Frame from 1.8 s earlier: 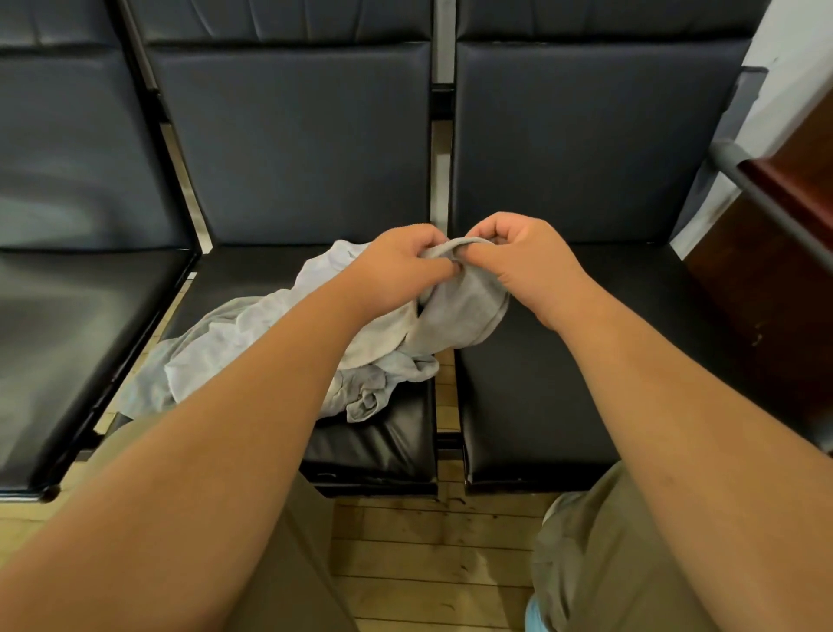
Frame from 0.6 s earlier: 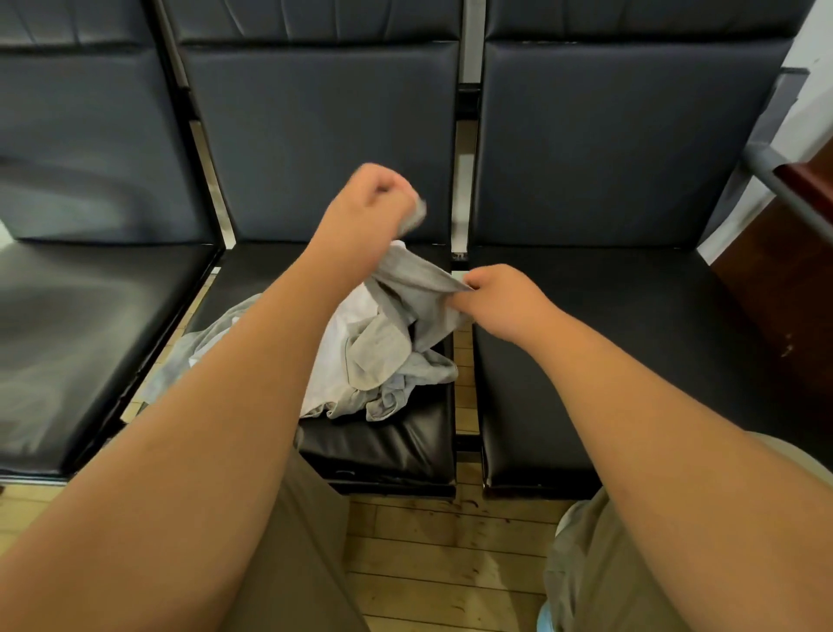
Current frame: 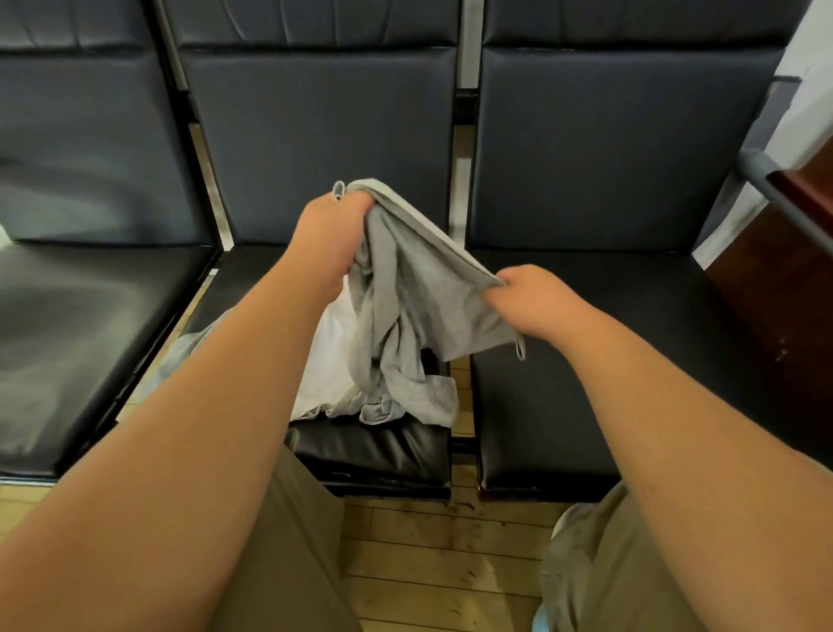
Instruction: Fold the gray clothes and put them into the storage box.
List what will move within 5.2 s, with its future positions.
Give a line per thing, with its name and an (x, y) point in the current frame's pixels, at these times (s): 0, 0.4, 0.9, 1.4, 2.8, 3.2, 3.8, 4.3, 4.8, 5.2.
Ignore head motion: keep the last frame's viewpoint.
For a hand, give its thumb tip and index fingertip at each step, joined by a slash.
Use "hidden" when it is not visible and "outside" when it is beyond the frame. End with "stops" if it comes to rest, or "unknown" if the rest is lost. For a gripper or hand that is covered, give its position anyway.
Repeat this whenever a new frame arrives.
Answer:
gray sleeveless shirt: (414, 300) (447, 370) (563, 432) (645, 424) (645, 387) (599, 390) (597, 396) (595, 397) (594, 389) (609, 385)
left hand: (368, 196)/(372, 216) (442, 395)/(411, 358) (572, 432)/(577, 433) (587, 360)/(568, 380) (525, 266)/(519, 258) (499, 260)/(482, 249) (542, 318)/(509, 291) (544, 292)/(516, 266) (540, 285)/(511, 260) (565, 336)/(538, 303)
right hand: (486, 296)/(486, 312) (508, 288)/(492, 286) (593, 300)/(598, 315) (735, 305)/(723, 310) (809, 267)/(801, 264) (714, 260)/(738, 250) (626, 321)/(639, 298) (633, 299)/(652, 278) (639, 289)/(659, 271) (652, 324)/(674, 305)

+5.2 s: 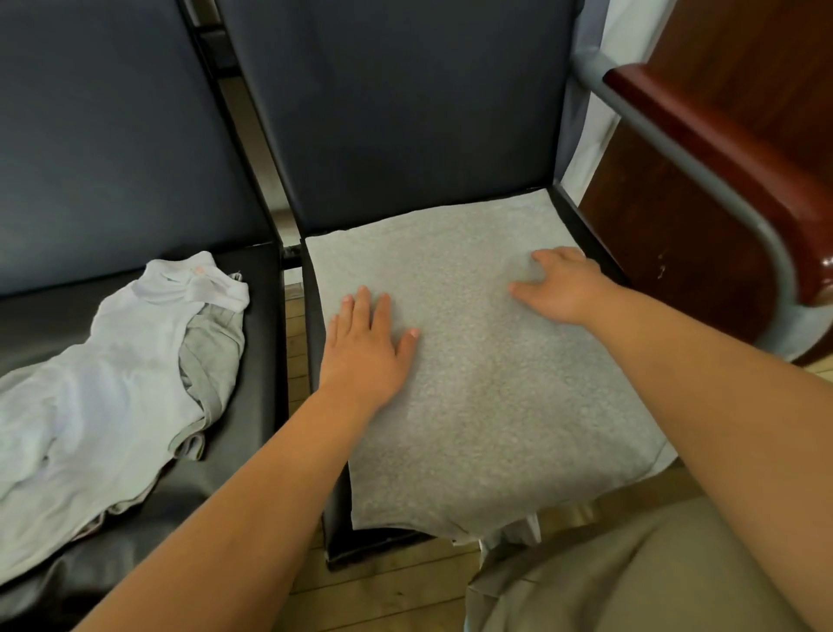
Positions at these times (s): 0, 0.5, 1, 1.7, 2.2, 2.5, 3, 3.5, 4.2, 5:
gray sleeveless shirt: (475, 371) (475, 365) (503, 396) (493, 387) (494, 386) (497, 398) (506, 433) (507, 361) (465, 306) (461, 300)
left hand: (412, 327)/(381, 291) (411, 323)/(380, 288) (481, 422)/(494, 443) (492, 570)/(471, 525) (500, 581)/(494, 564) (511, 600)/(502, 582) (521, 584)/(520, 575) (460, 364)/(467, 371) (386, 236)/(393, 242) (381, 351)/(367, 352)
right hand: (510, 285)/(535, 253) (510, 289)/(538, 251) (630, 359)/(617, 373) (624, 525)/(615, 506) (605, 529)/(611, 496) (613, 571)/(620, 553) (657, 565)/(668, 545) (647, 291)/(634, 297) (516, 198)/(512, 195) (571, 276)/(578, 279)

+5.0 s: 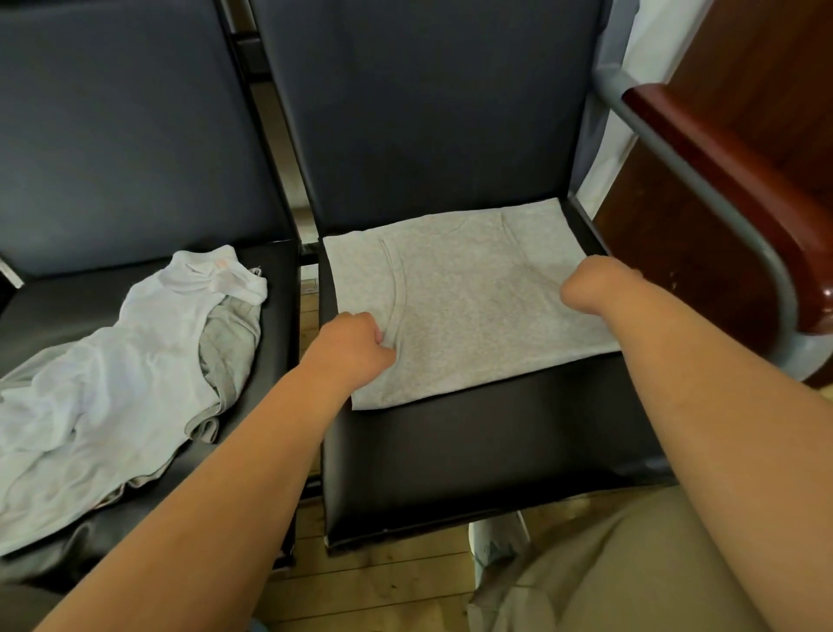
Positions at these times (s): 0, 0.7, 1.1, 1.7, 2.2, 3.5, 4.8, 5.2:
gray sleeveless shirt: (469, 306) (466, 300) (465, 342) (454, 352) (449, 354) (424, 354) (479, 355) (458, 352)
left hand: (389, 351)/(375, 351) (432, 359)/(436, 335) (414, 387)/(421, 379) (393, 265)/(378, 249) (365, 272)/(373, 245) (324, 404)/(314, 419) (450, 384)/(431, 350) (392, 389)/(392, 339)
right hand: (577, 289)/(585, 293) (543, 286)/(542, 285) (531, 348)/(546, 363) (501, 259)/(495, 265) (475, 263)/(471, 272) (323, 279)/(335, 279) (459, 261)/(456, 271) (476, 273)/(455, 268)

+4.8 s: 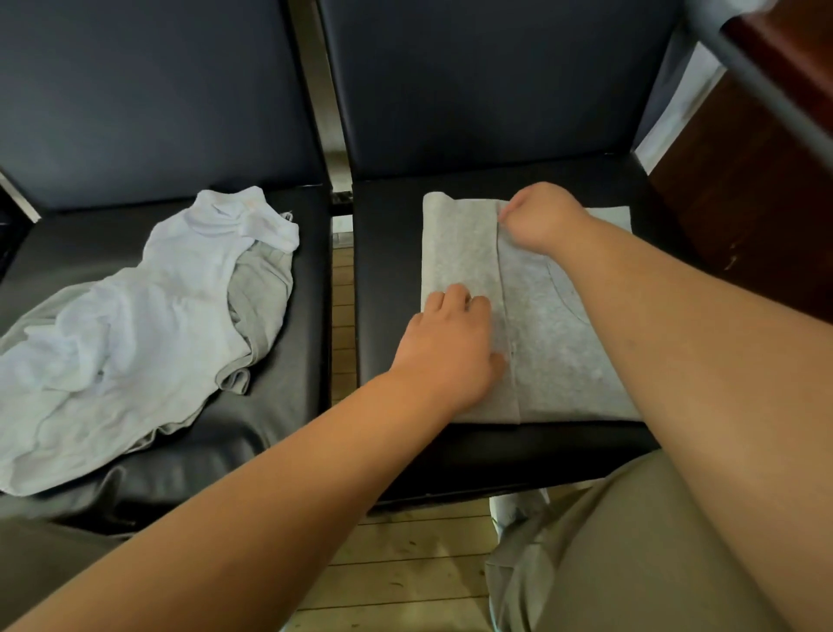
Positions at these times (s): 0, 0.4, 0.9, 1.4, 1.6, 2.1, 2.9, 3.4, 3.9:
gray sleeveless shirt: (534, 319) (508, 315) (496, 293) (492, 287) (471, 275) (452, 287) (433, 303) (445, 282) (449, 284)
left hand: (503, 348)/(481, 310) (436, 350)/(436, 297) (625, 428)/(576, 386) (574, 372)/(565, 366) (523, 338)/(521, 326) (373, 320)/(395, 327) (383, 341)/(367, 313) (385, 331)/(410, 315) (415, 316)/(419, 306)
right hand: (514, 215)/(508, 227) (534, 229)/(507, 223) (607, 243)/(632, 221) (603, 222)/(608, 234) (581, 201)/(572, 195) (501, 164)/(486, 143) (447, 253)/(429, 253) (418, 408)/(450, 312) (496, 328)/(507, 329)

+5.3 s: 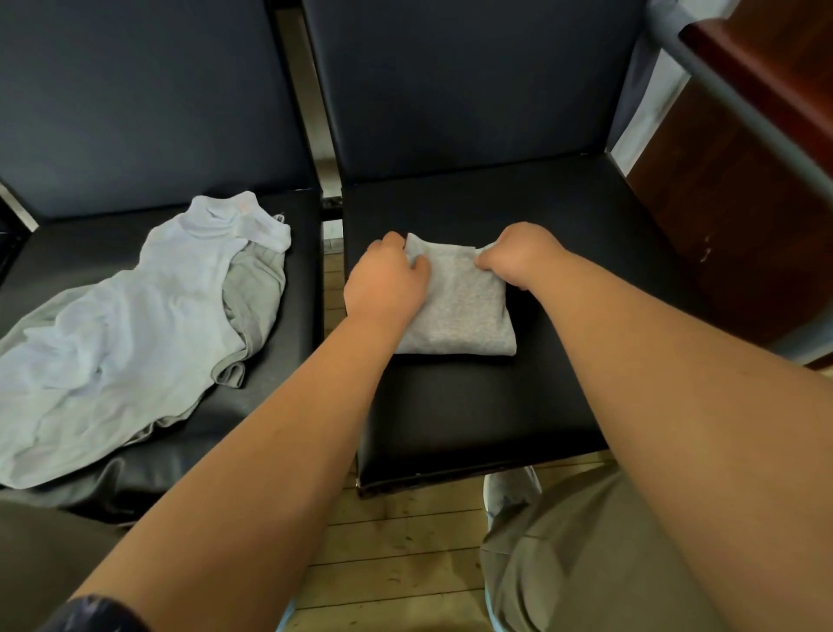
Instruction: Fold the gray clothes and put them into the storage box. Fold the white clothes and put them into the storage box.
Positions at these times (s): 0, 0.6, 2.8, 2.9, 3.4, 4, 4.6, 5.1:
gray sleeveless shirt: (456, 302) (461, 333) outside outside hidden hidden hidden hidden
white sleeveless shirt: (137, 336) (137, 336) (137, 336) (137, 336) (137, 336) (131, 316) (130, 314) (179, 311)
left hand: (418, 253)/(403, 255) (418, 302)/(408, 283) outside outside (193, 225)/(219, 249) (195, 365)/(194, 347) (170, 327)/(170, 316) (158, 252)/(145, 242)
right hand: (480, 262)/(496, 264) (490, 285)/(503, 272) outside outside (326, 258)/(339, 278) (273, 321)/(291, 342) (267, 315)/(279, 328) (189, 243)/(179, 247)

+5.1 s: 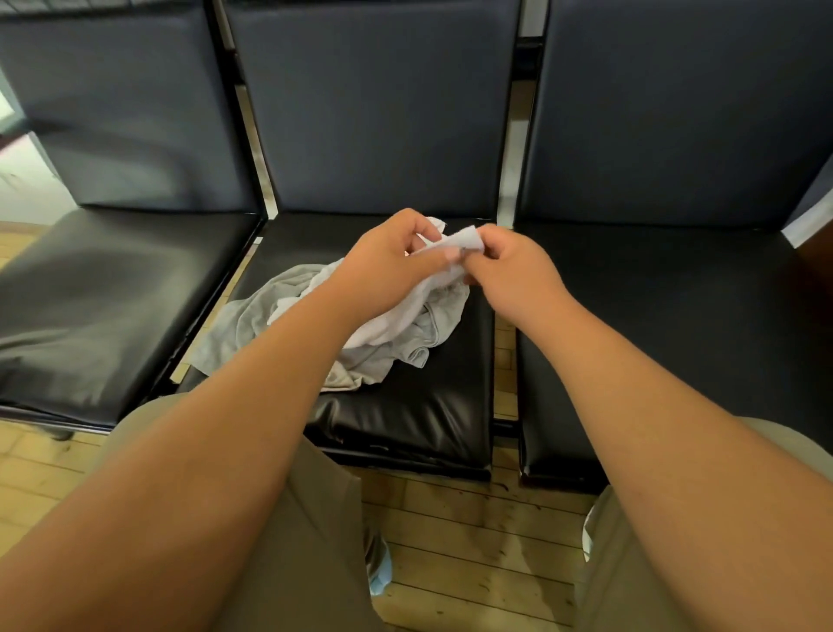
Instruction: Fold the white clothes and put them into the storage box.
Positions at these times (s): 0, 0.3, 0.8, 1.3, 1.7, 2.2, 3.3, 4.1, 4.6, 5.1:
white sleeveless shirt: (410, 297) (449, 266) (571, 330) (565, 364) (549, 326) (591, 335) (707, 469) (722, 399) (759, 434) (813, 457)
left hand: (454, 252)/(440, 243) (376, 272)/(374, 263) (482, 298)/(476, 307) (540, 315)/(555, 308) (516, 252)/(519, 248) (526, 350)/(532, 301) (719, 371)/(714, 379) (548, 335)/(526, 311) (724, 339)/(694, 362) (649, 333)/(638, 348)
right hand: (464, 249)/(453, 251) (580, 180)/(564, 189) (744, 235)/(724, 243) (550, 321)/(552, 315) (595, 267)/(597, 283) (663, 232)/(652, 242) outside outside outside outside

